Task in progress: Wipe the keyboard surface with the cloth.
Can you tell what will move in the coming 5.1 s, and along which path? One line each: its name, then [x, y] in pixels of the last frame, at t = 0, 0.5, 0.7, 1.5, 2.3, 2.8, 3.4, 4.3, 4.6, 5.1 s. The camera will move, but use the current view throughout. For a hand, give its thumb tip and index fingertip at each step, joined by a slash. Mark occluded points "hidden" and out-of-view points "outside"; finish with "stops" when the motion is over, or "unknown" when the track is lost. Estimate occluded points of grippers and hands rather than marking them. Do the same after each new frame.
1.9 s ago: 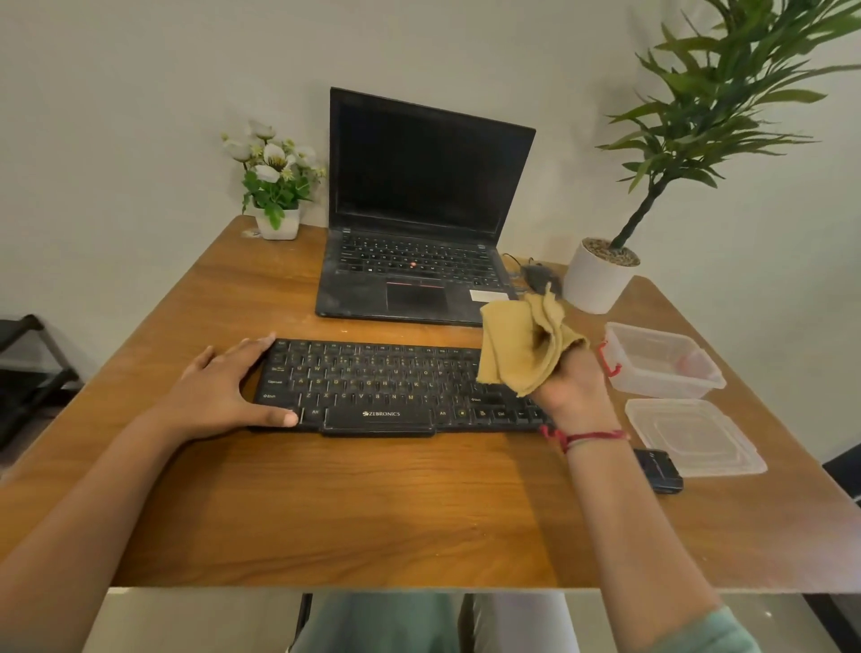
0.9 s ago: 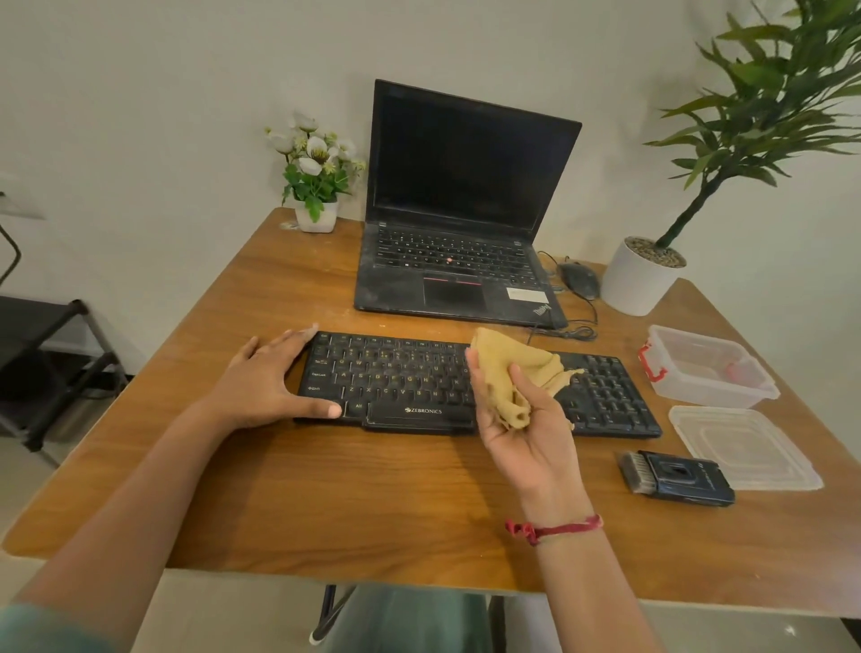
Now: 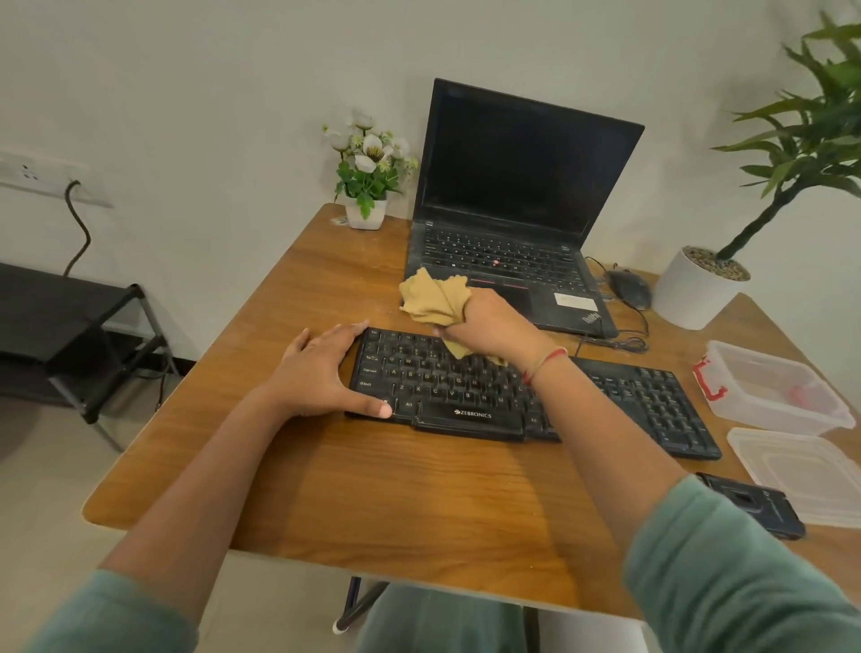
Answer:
yellow cleaning cloth: [436, 302] [367, 303] [384, 317] [374, 334] [508, 347] [383, 347] [533, 352] [476, 357] [538, 361] [368, 346]
right hand: [432, 327]/[440, 316] [381, 315]/[384, 308] [412, 325]/[406, 324] [403, 335]/[388, 340] [527, 356]/[525, 358] [409, 348]/[394, 342] [550, 376]/[547, 373] [495, 356]/[491, 361] [562, 380]/[560, 360] [379, 358]/[373, 335]

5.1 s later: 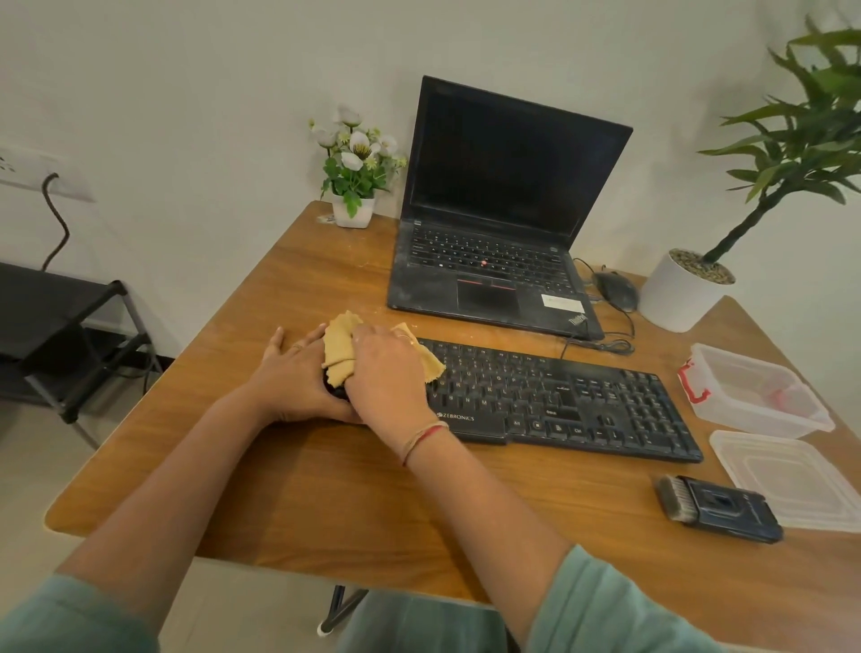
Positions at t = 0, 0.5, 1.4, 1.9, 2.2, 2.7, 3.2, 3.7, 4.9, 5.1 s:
yellow cleaning cloth: [350, 347] [498, 382] [356, 370] [542, 392] [521, 388] [363, 368] [515, 401] [456, 389] [556, 423] [480, 411]
right hand: [360, 360]/[355, 337] [524, 384]/[507, 369] [371, 384]/[354, 356] [568, 412]/[548, 380] [521, 417]/[527, 367] [360, 389]/[343, 346] [540, 422]/[509, 374] [457, 416]/[462, 364] [556, 458]/[557, 390] [453, 441]/[468, 378]

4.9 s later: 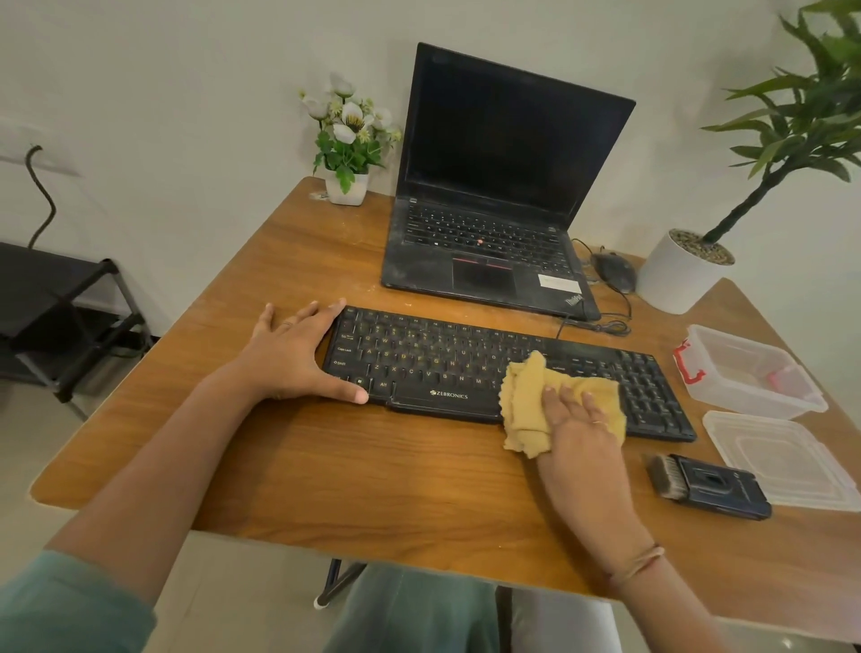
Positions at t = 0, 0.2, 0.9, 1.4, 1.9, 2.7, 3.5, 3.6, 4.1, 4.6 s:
yellow cleaning cloth: [549, 401] [472, 389] [366, 277] [348, 322] [337, 380] [356, 314] [342, 324] [364, 305] [352, 308] [354, 311]
left hand: [365, 394]/[344, 294] [363, 398]/[344, 294] [369, 395]/[318, 280] [366, 393]/[311, 306] [367, 392]/[314, 310] [364, 390]/[308, 307] [364, 389]/[308, 303] [364, 391]/[308, 305] [365, 398]/[338, 295] [364, 396]/[339, 294]
right hand: [548, 436]/[551, 368] [444, 418]/[461, 356] [376, 279]/[363, 267] [342, 317]/[329, 311] [323, 381]/[308, 380] [371, 311]/[345, 306] [344, 319]/[339, 317] [374, 302]/[363, 296] [364, 304]/[358, 303] [377, 291]/[372, 293]

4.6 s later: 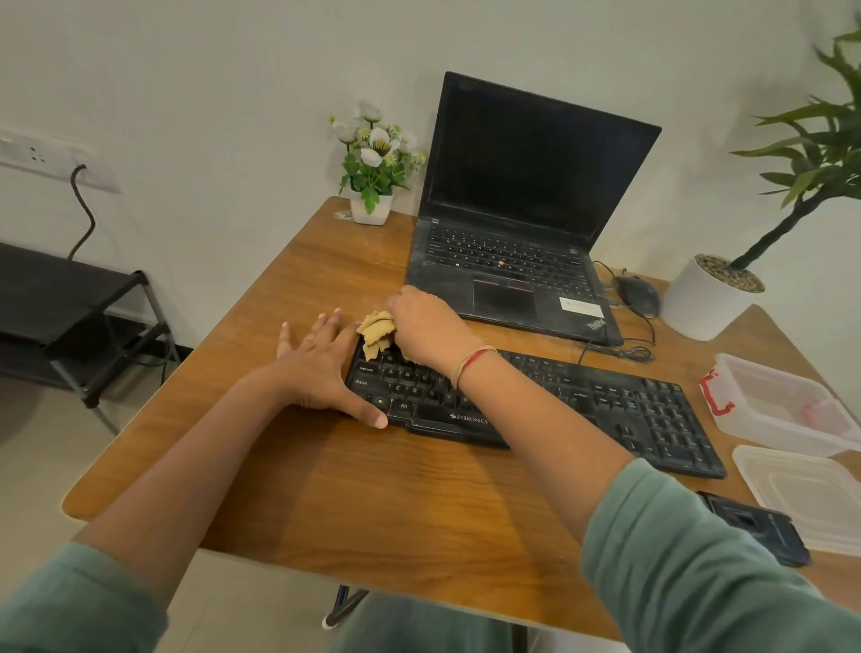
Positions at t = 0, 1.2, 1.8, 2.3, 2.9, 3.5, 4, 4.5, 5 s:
yellow cleaning cloth: [377, 333] [452, 341] [470, 344] [603, 373] [591, 370] [614, 394] [644, 415] [615, 391] [634, 398]
left hand: [386, 420]/[362, 314] [386, 422]/[375, 316] [388, 417]/[373, 314] [389, 418]/[373, 314] [389, 418]/[373, 315] [388, 419]/[374, 316] [390, 423]/[376, 316] [388, 422]/[378, 305] [389, 421]/[373, 309]
right hand: [400, 313]/[394, 315] [470, 343]/[464, 340] [495, 348]/[482, 341] [626, 394]/[615, 368] [609, 384]/[592, 352] [640, 420]/[609, 373] [657, 420]/[642, 395] [624, 403]/[608, 367] [659, 409]/[638, 381]

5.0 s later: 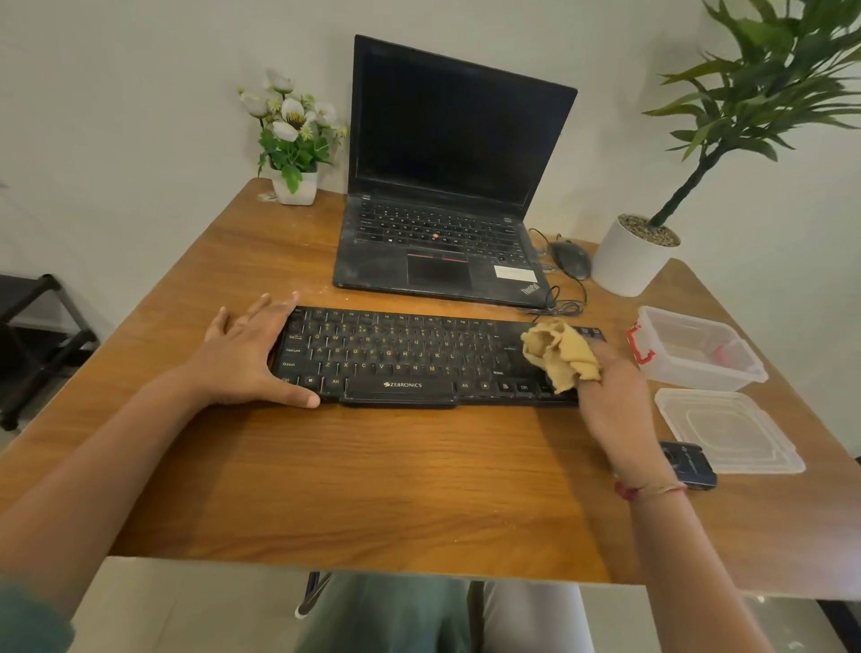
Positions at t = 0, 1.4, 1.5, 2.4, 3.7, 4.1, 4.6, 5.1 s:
yellow cleaning cloth: [560, 354] [447, 392] [531, 359] [283, 427] [540, 327] [598, 305] [566, 341] [602, 343]
right hand: [582, 361]/[563, 337] [451, 386]/[425, 376] [548, 359]/[537, 343] [326, 419]/[284, 364] [549, 336]/[538, 343] [624, 298]/[604, 283] [588, 366]/[567, 331] [628, 349]/[599, 353]

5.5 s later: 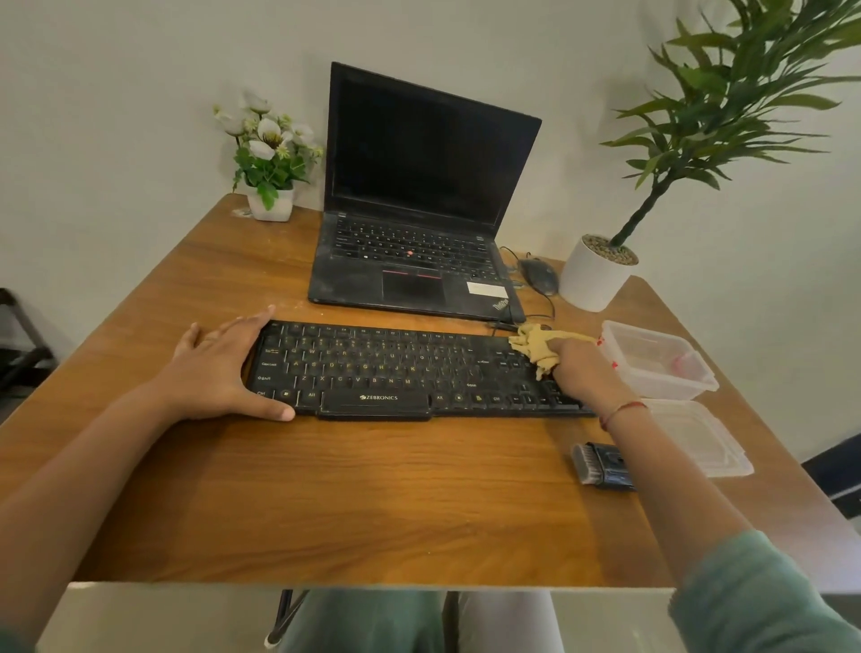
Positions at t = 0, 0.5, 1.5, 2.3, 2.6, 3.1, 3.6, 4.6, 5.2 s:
yellow cleaning cloth: [541, 346] [561, 401] [493, 391] [566, 388] [590, 337] [560, 365] [530, 391] [547, 374] [547, 347]
right hand: [562, 363]/[547, 341] [588, 396]/[585, 404] [515, 373]/[500, 393] [594, 401]/[566, 373] [630, 347]/[611, 349] [596, 378]/[580, 375] [555, 398]/[555, 405] [563, 383]/[564, 390] [571, 347]/[551, 342]

